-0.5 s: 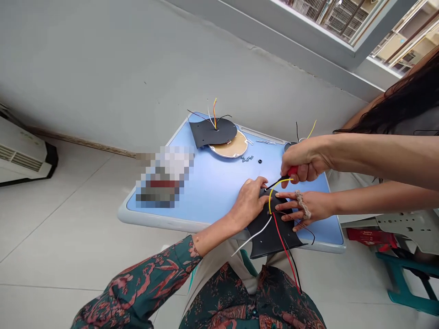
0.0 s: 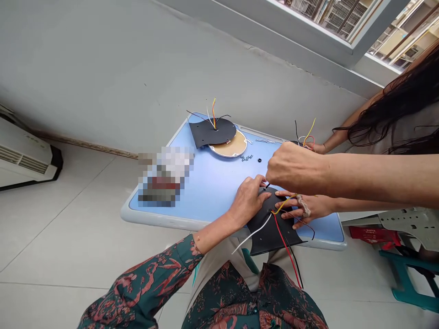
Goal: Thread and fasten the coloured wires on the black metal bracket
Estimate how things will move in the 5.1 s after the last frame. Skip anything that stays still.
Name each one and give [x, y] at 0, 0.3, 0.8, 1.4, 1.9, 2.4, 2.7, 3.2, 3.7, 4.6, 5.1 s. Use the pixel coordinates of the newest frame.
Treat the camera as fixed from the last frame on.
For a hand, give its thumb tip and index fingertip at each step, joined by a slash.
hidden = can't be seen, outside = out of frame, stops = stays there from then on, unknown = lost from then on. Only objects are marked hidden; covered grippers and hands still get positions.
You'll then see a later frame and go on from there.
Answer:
red-handled screwdriver: [268, 185] [279, 184] [271, 183] [290, 164] [286, 192] [284, 191] [284, 193] [286, 194] stops
left hand: [266, 194]/[267, 185] [265, 193]/[269, 184] [267, 193]/[270, 185] [258, 186]/[261, 183] [257, 191]/[260, 187] [263, 187]/[264, 193] [260, 188]/[261, 193] [252, 172]/[254, 176] [240, 188]/[242, 181] [245, 220]/[252, 198] [250, 215]/[256, 194]
right hand: [274, 189]/[284, 190] [292, 220]/[289, 224] [290, 202]/[291, 205] [287, 228]/[291, 230] [279, 242]/[282, 246] [285, 260]/[271, 263] [279, 263]/[274, 259] [282, 242]/[286, 243] [279, 206]/[287, 204] [279, 203]/[284, 205] [279, 205]/[283, 207]

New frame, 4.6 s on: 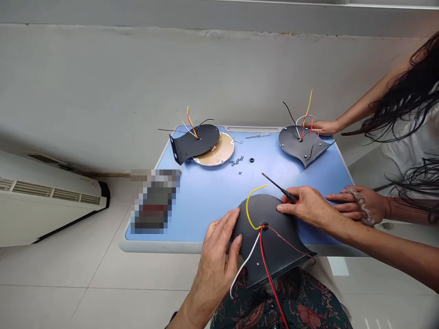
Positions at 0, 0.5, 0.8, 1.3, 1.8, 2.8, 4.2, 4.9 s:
black metal bracket with coloured wires: [268, 238] [270, 237] [269, 239] [267, 225] [268, 224] [270, 226] stops
red-handled screwdriver: [289, 196] [290, 196] [292, 199] [300, 198] [298, 199] [303, 203] [305, 206] [307, 203]
left hand: [238, 235]/[241, 209] [243, 228]/[248, 202] [242, 229]/[248, 202] [246, 206]/[259, 188] [247, 204]/[257, 187] [250, 205]/[259, 184] [252, 207]/[262, 188] [240, 224]/[239, 200]
right hand: [280, 207]/[286, 208] [280, 209]/[287, 210] [281, 209]/[282, 209] [286, 205]/[285, 203] [285, 202]/[282, 199] [289, 208]/[285, 202] [290, 210]/[285, 202] [288, 210]/[289, 200]

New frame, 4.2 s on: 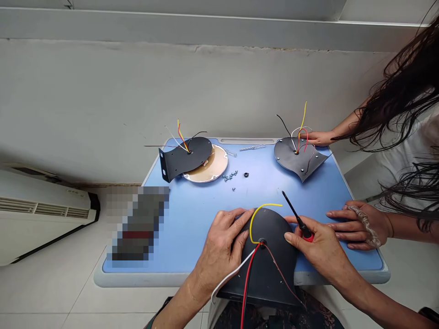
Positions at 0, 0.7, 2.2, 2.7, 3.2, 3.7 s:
red-handled screwdriver: [303, 227] [305, 223] [305, 233] [316, 247] [324, 249] [319, 247]
left hand: [245, 230]/[255, 209] [232, 252]/[230, 224] [229, 247]/[235, 220] [229, 247]/[236, 222] stops
right hand: [287, 232]/[281, 221] [284, 233]/[285, 218] [288, 235]/[289, 221] [289, 251]/[295, 231] [295, 251]/[301, 230] [292, 249]/[301, 231]

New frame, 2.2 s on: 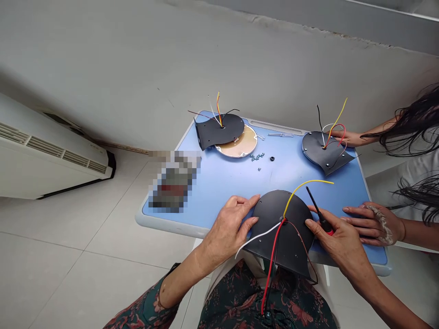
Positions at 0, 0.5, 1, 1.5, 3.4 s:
red-handled screwdriver: [322, 220] [331, 234] [337, 237] [334, 234] hidden
left hand: [254, 217]/[263, 195] [254, 216]/[263, 197] [253, 216]/[266, 198] [252, 216]/[265, 198] [251, 217]/[262, 216]
right hand: [307, 218]/[305, 209] [307, 232]/[309, 219] [311, 233]/[314, 220] [309, 231]/[313, 220] unknown

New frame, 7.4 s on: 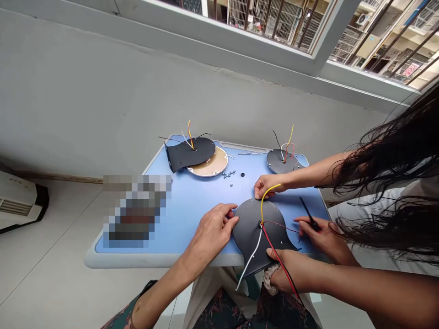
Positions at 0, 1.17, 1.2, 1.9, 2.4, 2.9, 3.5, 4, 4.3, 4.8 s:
red-handled screwdriver: [313, 222] [302, 221] [302, 221] [302, 221] [302, 219] [302, 220] [294, 210] [298, 183] [290, 191] [282, 186]
small metal screw: [231, 186] [234, 172] [234, 172] hidden hidden hidden hidden hidden hidden hidden
left hand: [235, 217]/[239, 209] [229, 181]/[232, 181] [230, 183]/[233, 183] [248, 194]/[253, 198] [252, 195]/[254, 201] [253, 197]/[253, 200] [251, 202]/[256, 202] stops
right hand: [287, 224]/[285, 227] [285, 221]/[282, 221] [285, 221]/[282, 221] [285, 220]/[281, 220] [287, 219]/[281, 217] [287, 220]/[281, 218] [295, 214]/[288, 204] [303, 186]/[300, 178] [289, 188]/[299, 182] [281, 184]/[286, 178]

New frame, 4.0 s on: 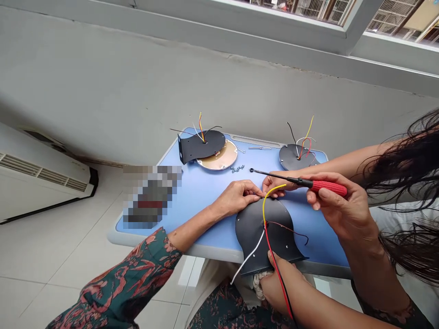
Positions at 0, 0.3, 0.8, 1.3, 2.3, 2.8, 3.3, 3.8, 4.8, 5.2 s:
red-handled screwdriver: [310, 185] [299, 192] [290, 186] [280, 183] [277, 173] [280, 172] [273, 175] [271, 174] [272, 174] [264, 178]
left hand: [258, 198]/[263, 197] [256, 198]/[264, 197] [256, 198]/[263, 197] [256, 198]/[262, 197] [265, 190]/[267, 190] [266, 187]/[268, 195] [267, 186]/[268, 191] [266, 185]/[266, 193] stops
right hand: [315, 188]/[313, 179] [299, 189]/[311, 183] [289, 184]/[296, 178] [281, 183]/[280, 172] [268, 172]/[278, 170] [274, 168]/[278, 171] [277, 169]/[271, 169] [276, 171]/[271, 169] [281, 164]/[276, 168] [269, 170]/[265, 173]

